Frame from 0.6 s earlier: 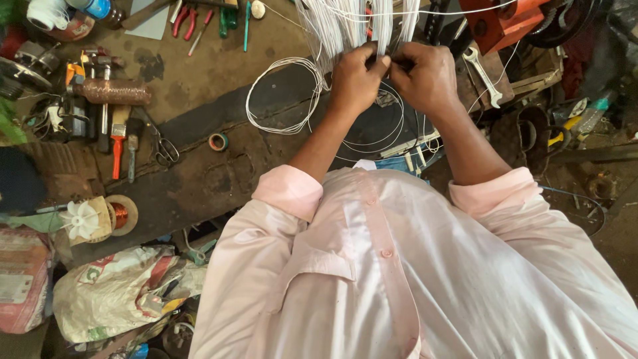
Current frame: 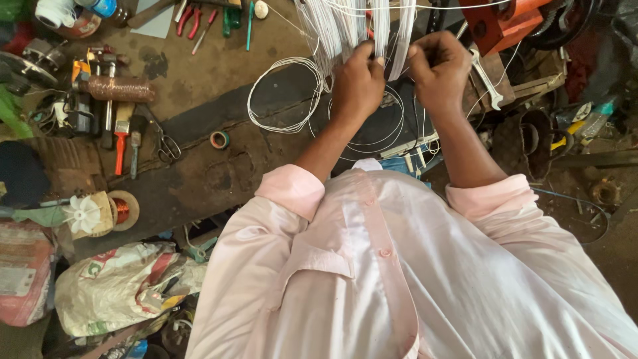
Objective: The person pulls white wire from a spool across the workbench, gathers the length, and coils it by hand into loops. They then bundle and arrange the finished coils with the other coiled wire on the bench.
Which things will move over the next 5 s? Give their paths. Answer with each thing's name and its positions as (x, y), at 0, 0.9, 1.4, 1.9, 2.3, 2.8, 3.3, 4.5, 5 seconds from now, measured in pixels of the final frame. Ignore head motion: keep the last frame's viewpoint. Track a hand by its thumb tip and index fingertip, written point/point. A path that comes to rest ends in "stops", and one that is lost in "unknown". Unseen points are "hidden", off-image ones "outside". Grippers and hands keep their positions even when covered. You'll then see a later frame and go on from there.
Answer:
short white tie wire: hidden (375, 57) (377, 61) (370, 68) (359, 64) (375, 62) (370, 59) stops
long white wire coil bundle: (381, 29) (382, 30) (379, 36) (376, 37) (373, 34) (367, 36) (363, 37) (367, 37) (368, 34)
left hand: (381, 58)/(377, 51) (372, 64)/(369, 36) (371, 64)/(365, 63) (364, 72)/(372, 71) (364, 72)/(369, 73) (369, 61)/(360, 54) (362, 60)/(355, 60) (355, 62)/(355, 55) (365, 62)/(360, 51)
right hand: (413, 45)/(418, 49) (382, 55)/(379, 54) (382, 63)/(381, 56) (387, 83)/(374, 74) (379, 81)/(362, 61) (387, 62)/(403, 52) (386, 101)/(389, 69) (391, 72)/(389, 65) (395, 68)/(394, 64)

